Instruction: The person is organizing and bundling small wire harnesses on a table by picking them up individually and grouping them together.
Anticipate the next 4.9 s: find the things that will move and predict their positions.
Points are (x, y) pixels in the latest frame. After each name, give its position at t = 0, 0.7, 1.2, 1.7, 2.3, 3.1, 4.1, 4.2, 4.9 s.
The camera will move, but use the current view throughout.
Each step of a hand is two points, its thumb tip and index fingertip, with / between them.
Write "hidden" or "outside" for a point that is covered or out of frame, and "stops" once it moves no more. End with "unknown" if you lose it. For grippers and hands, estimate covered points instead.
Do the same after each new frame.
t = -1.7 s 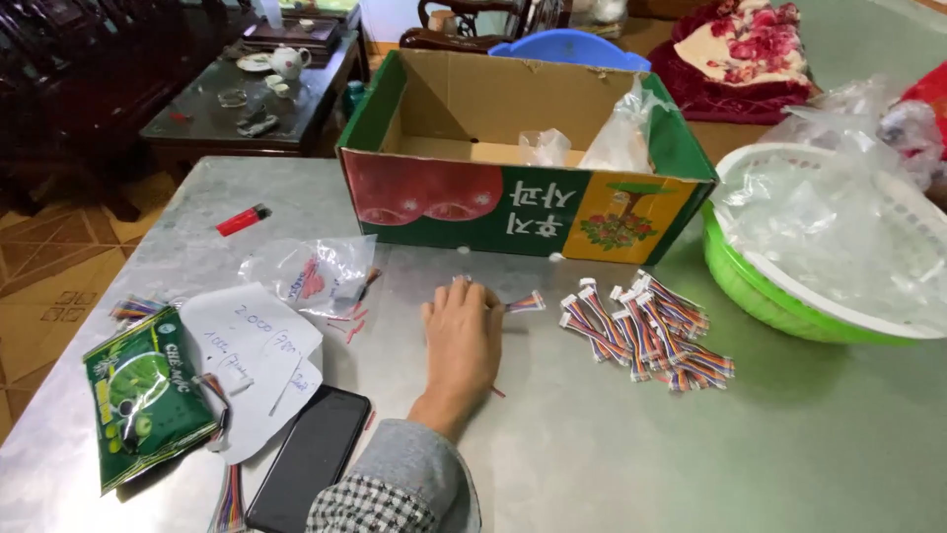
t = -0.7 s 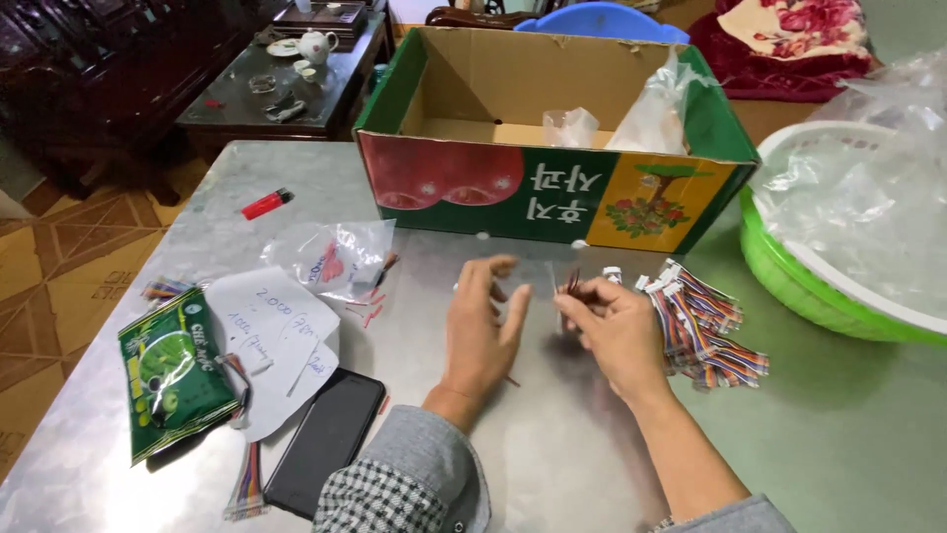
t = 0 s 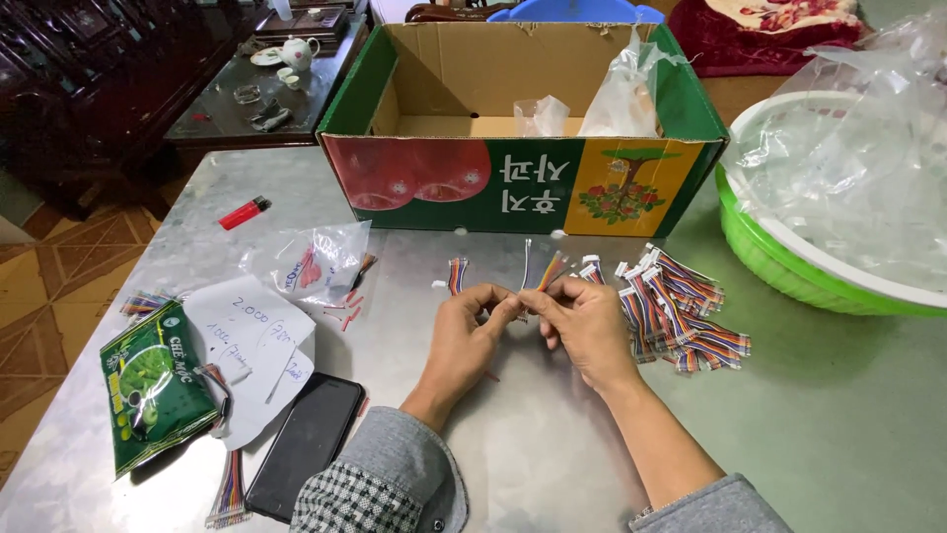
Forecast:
loose multicolored wire bundle: (539, 284) (530, 302) (541, 291) (553, 288) (557, 290) (540, 298) stops
small white plastic connector: (438, 284) (438, 284) (474, 289) (515, 294) (503, 291) (509, 295) (502, 291) (504, 292) (513, 297)
left hand: (518, 298)/(525, 308) (433, 294)/(427, 271) (445, 274)/(443, 271) (512, 295)/(513, 286) (503, 293)/(510, 280) (509, 295)/(512, 292) (500, 294)/(502, 281) (502, 296)/(503, 284) (507, 296)/(514, 288)
right hand: (522, 290)/(533, 306) (518, 290)/(525, 286) (527, 303)/(530, 298) (530, 299)/(535, 292) (525, 297)/(532, 296) (515, 302)/(520, 303) stops

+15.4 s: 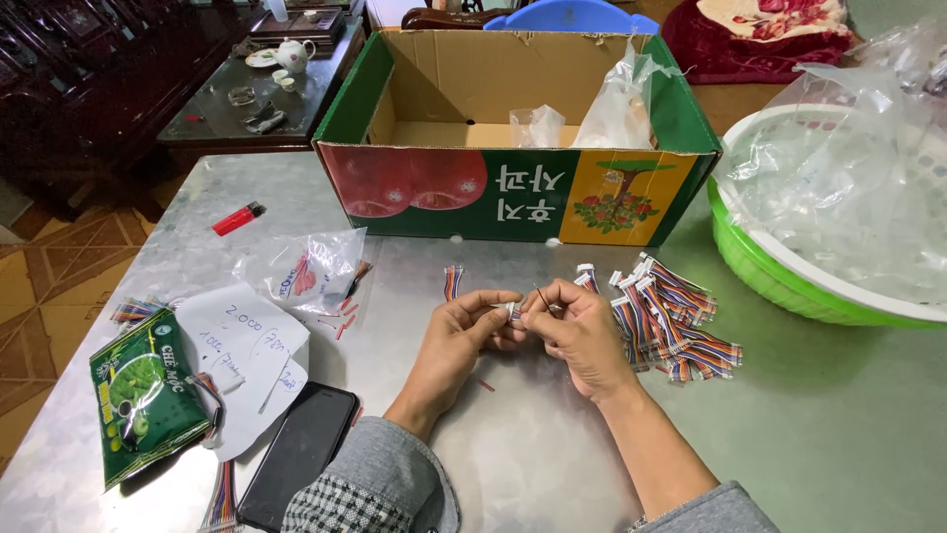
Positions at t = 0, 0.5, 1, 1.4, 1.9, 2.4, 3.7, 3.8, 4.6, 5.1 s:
pile of wire harnesses: (666, 320) (666, 320) (666, 320) (666, 320) (666, 320) (666, 320) (666, 320) (666, 320) (596, 308) (550, 307)
left hand: (506, 312)/(517, 299) (505, 312)/(518, 299) (507, 314)/(519, 301) (507, 315)/(519, 300) (507, 315)/(519, 300) (508, 315)/(520, 303) (509, 315)/(524, 303) (511, 317)/(523, 304) (515, 330)/(515, 293) (511, 331)/(510, 318)
right hand: (518, 318)/(530, 316) (517, 319)/(529, 316) (516, 319)/(525, 312) (519, 312)/(531, 313) (529, 306)/(532, 306) (525, 317)/(534, 321) (519, 324)/(527, 321) (518, 324)/(526, 320) (568, 347)/(618, 269) (537, 358)/(585, 254)

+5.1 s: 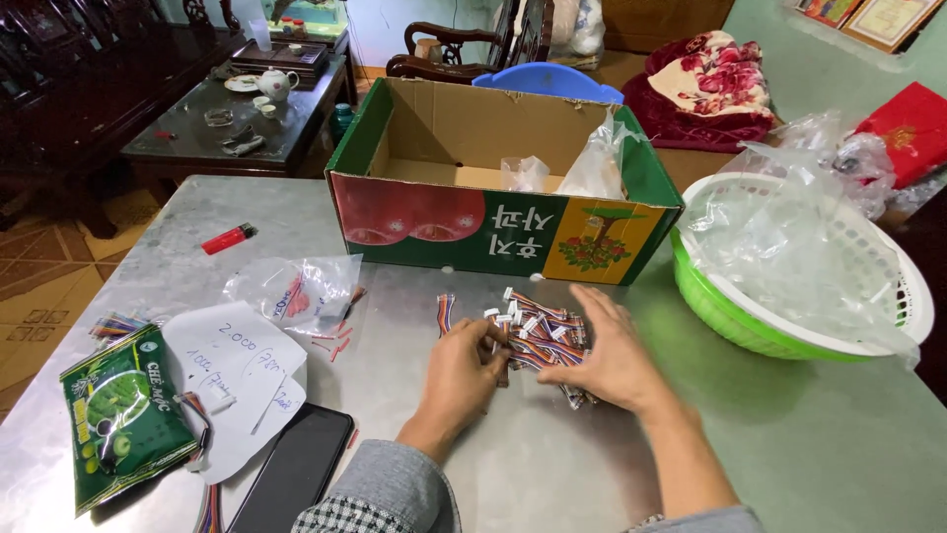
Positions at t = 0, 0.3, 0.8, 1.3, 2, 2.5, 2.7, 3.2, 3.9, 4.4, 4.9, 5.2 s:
pile of wire harnesses: (542, 336) (548, 343) (529, 343) (536, 353) (532, 337) (523, 325) (527, 328) (532, 330) (534, 327) (534, 330) (525, 325) (532, 329)
left hand: (504, 357)/(503, 346) (519, 359)/(518, 355) (512, 342)/(519, 325) (485, 332)/(503, 322) (500, 334)/(501, 321) (505, 327)/(499, 306) (493, 336)/(491, 313) (479, 341)/(491, 316) (493, 354)/(508, 316) (491, 342)/(504, 297) (483, 336)/(500, 323) (476, 342)/(498, 316)
right hand: (531, 382)/(572, 289) (551, 382)/(562, 316) (548, 357)/(537, 323) (532, 364)/(541, 286) (526, 365)/(515, 302) (536, 330)/(524, 311) (539, 338)/(542, 295) (576, 362)/(575, 357) (569, 341)/(559, 333) (536, 334)/(527, 326) (466, 419)/(502, 301) (514, 372)/(513, 304)

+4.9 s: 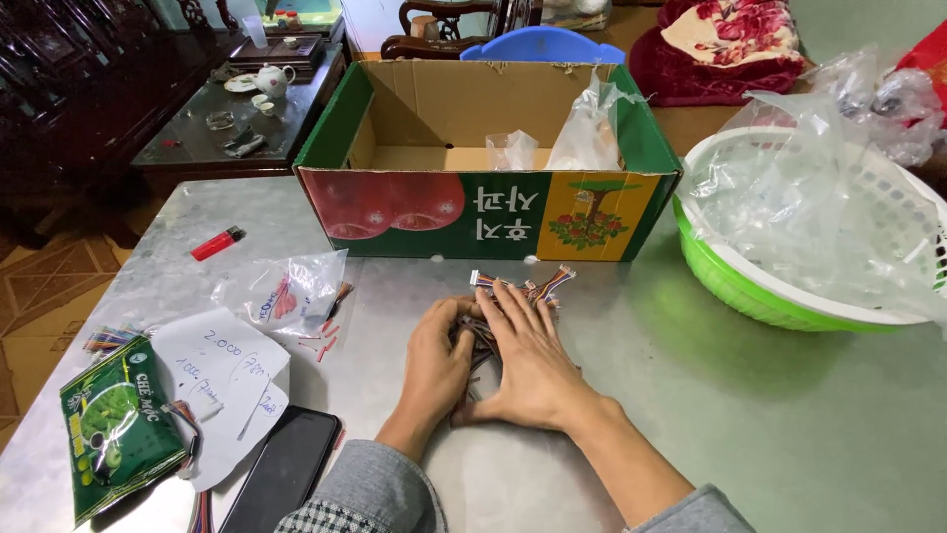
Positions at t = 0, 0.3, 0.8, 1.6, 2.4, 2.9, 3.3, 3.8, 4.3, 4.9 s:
pile of wire harnesses: (496, 318) (505, 322) (507, 310) (515, 314) (517, 304) stops
single wire harness with white connector: hidden hidden hidden hidden (575, 283) (575, 277) (534, 314) (529, 330) (515, 316) (552, 298)
left hand: (468, 328)/(485, 314) (461, 335)/(483, 306) (460, 320)/(476, 294) (452, 310)/(444, 370) (517, 373)/(509, 361) (500, 342)/(498, 341) (513, 343)/(510, 335) (517, 351)/(516, 356) (508, 336)/(513, 341) (509, 363)/(513, 353)
right hand: (447, 418)/(484, 291) (500, 365)/(498, 293) (532, 325)/(512, 278) (569, 332)/(560, 311) (582, 296)/(583, 296) (571, 303)/(569, 282) (510, 329)/(511, 320) (525, 313)/(531, 315) (512, 321)/(515, 324) (551, 298)/(555, 299)

